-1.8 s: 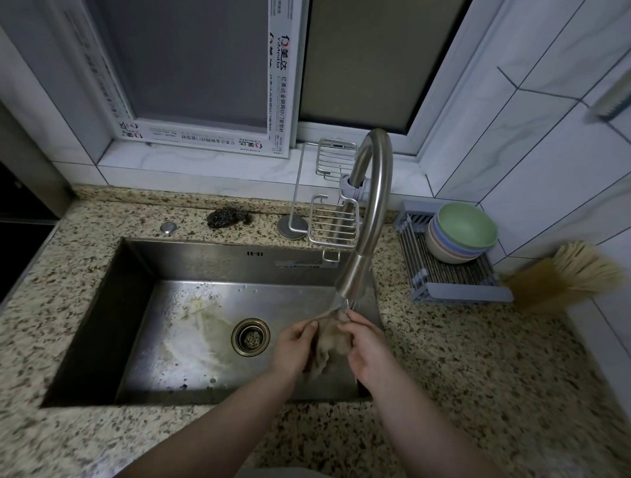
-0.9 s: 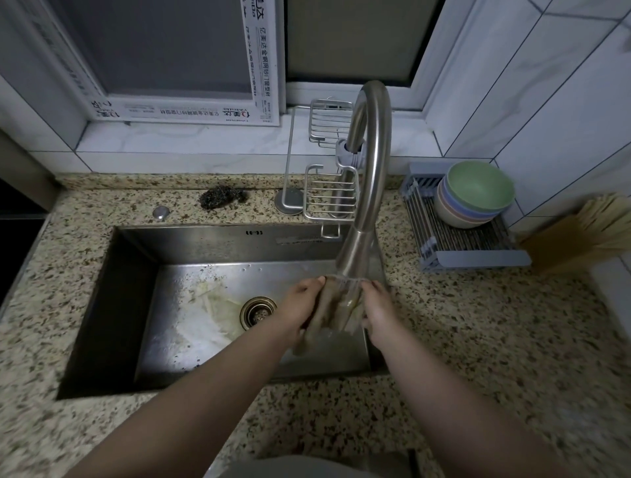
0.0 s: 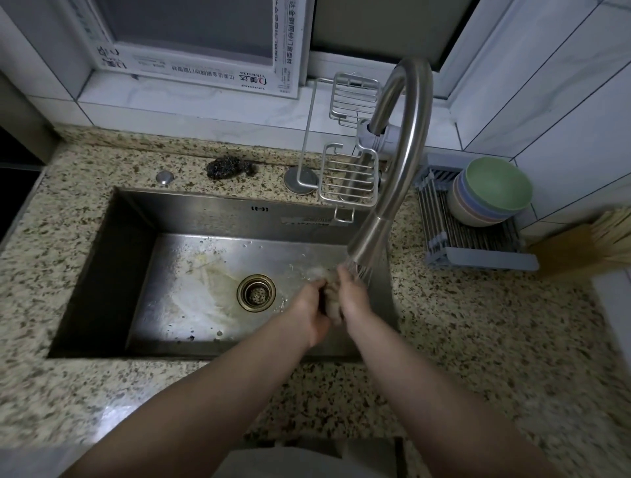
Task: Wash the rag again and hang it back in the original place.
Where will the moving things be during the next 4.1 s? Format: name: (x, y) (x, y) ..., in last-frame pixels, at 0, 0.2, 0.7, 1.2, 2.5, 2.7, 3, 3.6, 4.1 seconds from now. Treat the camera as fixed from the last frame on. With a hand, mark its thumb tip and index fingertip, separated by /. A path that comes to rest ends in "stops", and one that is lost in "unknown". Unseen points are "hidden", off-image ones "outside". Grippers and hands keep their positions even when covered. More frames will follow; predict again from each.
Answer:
grey cloth rag: (329, 299) (317, 281) (339, 297) (336, 286) (332, 280) (328, 272) (330, 278) (326, 289) (327, 287)
left hand: (324, 282)/(344, 281) (307, 262)/(324, 275) (304, 254)/(345, 279) (266, 281)/(308, 292) (263, 288)/(301, 295) (262, 289)/(300, 294) (262, 288)/(299, 295) (329, 283)/(327, 288) (343, 282)/(324, 263)
right hand: (340, 265)/(330, 277) (304, 276)/(309, 270) (335, 268)/(325, 278) (345, 266)/(329, 264) (337, 253)/(331, 263) (318, 253)/(317, 248) (330, 251)/(318, 262) (316, 279)/(323, 253) (341, 278)/(337, 277)

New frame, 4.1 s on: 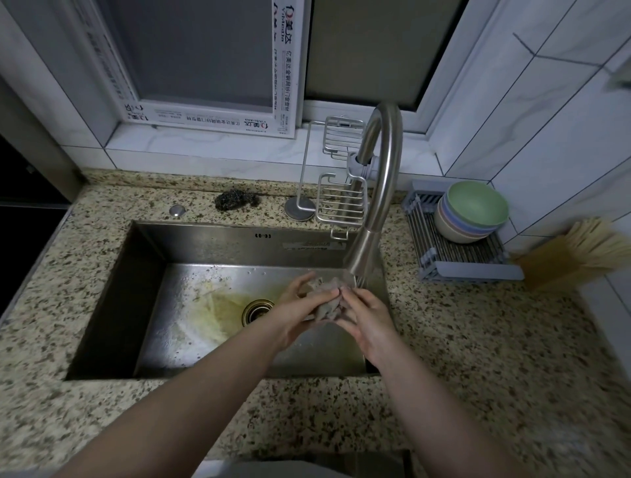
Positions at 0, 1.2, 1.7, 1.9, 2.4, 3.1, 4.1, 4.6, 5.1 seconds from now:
grey cloth rag: (327, 299) (325, 317) (335, 313) (328, 329) (336, 309) (333, 300) (333, 305) (320, 301) (332, 310)
left hand: (342, 291)/(324, 278) (333, 289)/(317, 258) (311, 289)/(313, 308) (315, 289)/(331, 337) (318, 276)/(310, 282) (313, 285)/(313, 279) (308, 273)/(323, 281) (310, 274)/(337, 287) (312, 264)/(343, 289)
right hand: (340, 290)/(337, 290) (346, 280)/(332, 283) (355, 283)/(352, 278) (348, 288)/(347, 277) (365, 288)/(368, 271) (351, 289)/(350, 287) (339, 275)/(332, 281) (314, 288)/(317, 278) (327, 278)/(321, 283)

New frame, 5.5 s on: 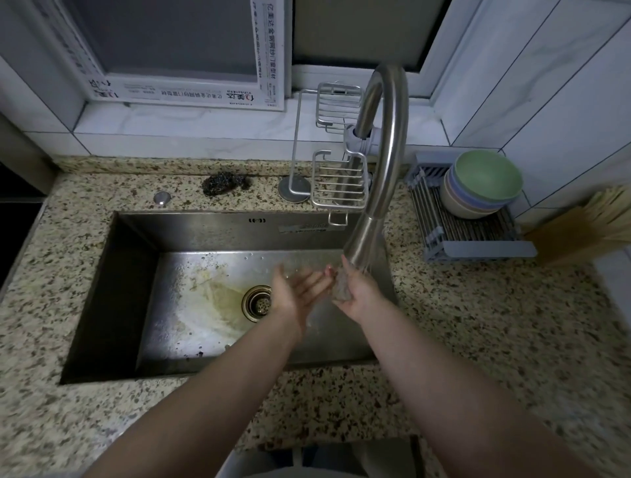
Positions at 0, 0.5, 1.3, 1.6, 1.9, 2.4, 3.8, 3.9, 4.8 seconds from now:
grey cloth rag: (341, 283) (343, 279) (325, 294) (325, 287) (336, 286) (324, 289) (326, 295) (328, 292) (335, 279)
left hand: (283, 262)/(318, 271) (267, 285)/(303, 289) (308, 275)/(314, 274) (289, 275)/(313, 275) (322, 282)/(317, 284) (329, 284)/(326, 265) (315, 250)/(333, 272) (302, 252)/(337, 270) (252, 288)/(284, 288)
right hand: (339, 263)/(333, 268) (352, 268)/(343, 266) (325, 290)/(336, 285) (330, 286)/(332, 274) (350, 273)/(347, 269) (333, 275)/(328, 274) unknown

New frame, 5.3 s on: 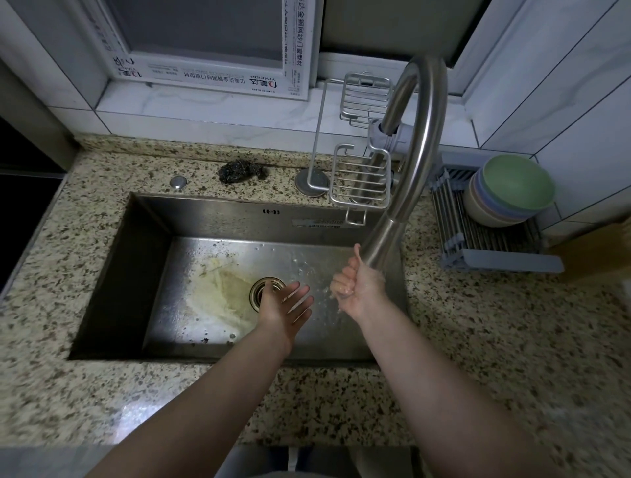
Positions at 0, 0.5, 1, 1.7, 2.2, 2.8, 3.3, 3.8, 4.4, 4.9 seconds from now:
grey cloth rag: (345, 283) (343, 289) (349, 285) (360, 293) (351, 292) (323, 290) (296, 281) (278, 269) (276, 252) hidden
metal faucet handle: hidden hidden hidden (411, 196) (405, 187) (397, 176) (397, 176) hidden hidden hidden
left hand: (273, 283)/(304, 286) (336, 269)/(358, 282) (340, 280)/(347, 271) (370, 278)/(372, 281) (351, 263)/(363, 273) (292, 256)/(328, 267) (246, 243)/(279, 251) (159, 267)/(211, 268) (159, 262)/(209, 266) (172, 275)/(224, 277)
right hand: (354, 254)/(348, 265) (345, 256)/(328, 260) (365, 275)/(358, 273) (401, 201)/(394, 198) unknown

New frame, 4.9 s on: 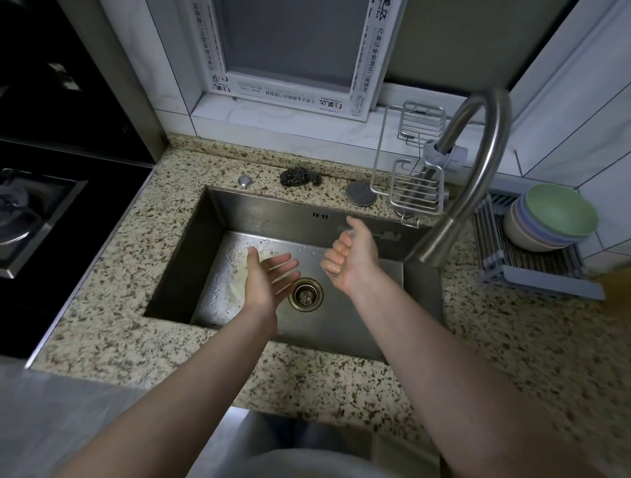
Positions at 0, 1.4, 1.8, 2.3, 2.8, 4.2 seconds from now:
grey cloth rag: hidden (317, 257) (301, 245) (278, 231) (265, 222) (262, 214)
left hand: (253, 249)/(291, 259) (298, 250)/(298, 228) (307, 238)/(290, 233) (267, 219)/(275, 225) (252, 199)/(253, 205) (228, 151)/(225, 167)
right hand: (346, 219)/(350, 243) (329, 248)/(333, 242) (306, 234)/(302, 226) (303, 209)/(304, 195) (304, 209)/(298, 192) (278, 201)/(298, 223)

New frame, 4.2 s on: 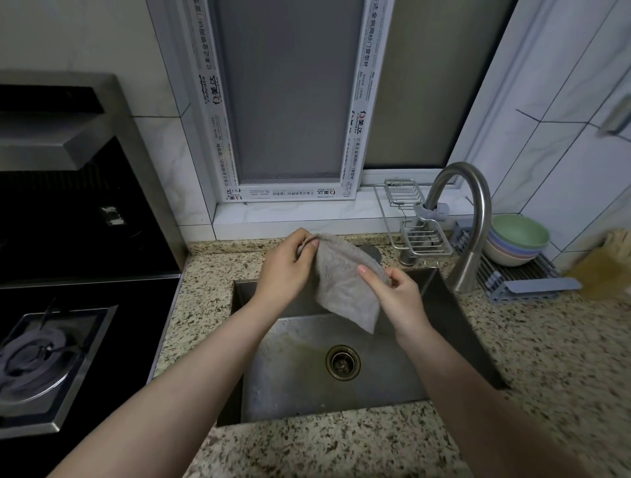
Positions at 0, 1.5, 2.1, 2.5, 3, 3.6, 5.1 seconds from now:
grey cloth rag: (347, 281) (341, 358) (357, 312) (347, 322) (355, 263) (383, 190) (376, 232)
left hand: (314, 240)/(316, 252) (297, 257)/(343, 301) (319, 292)/(331, 297) (329, 292)/(335, 292) (342, 227)/(353, 225) (383, 155)/(392, 157) (376, 209)/(386, 207)
right hand: (357, 268)/(369, 282) (372, 292)/(346, 307) (380, 280)/(375, 281) (365, 321)/(367, 313) (371, 264)/(384, 266) (390, 199)/(404, 196) (371, 264)/(389, 233)

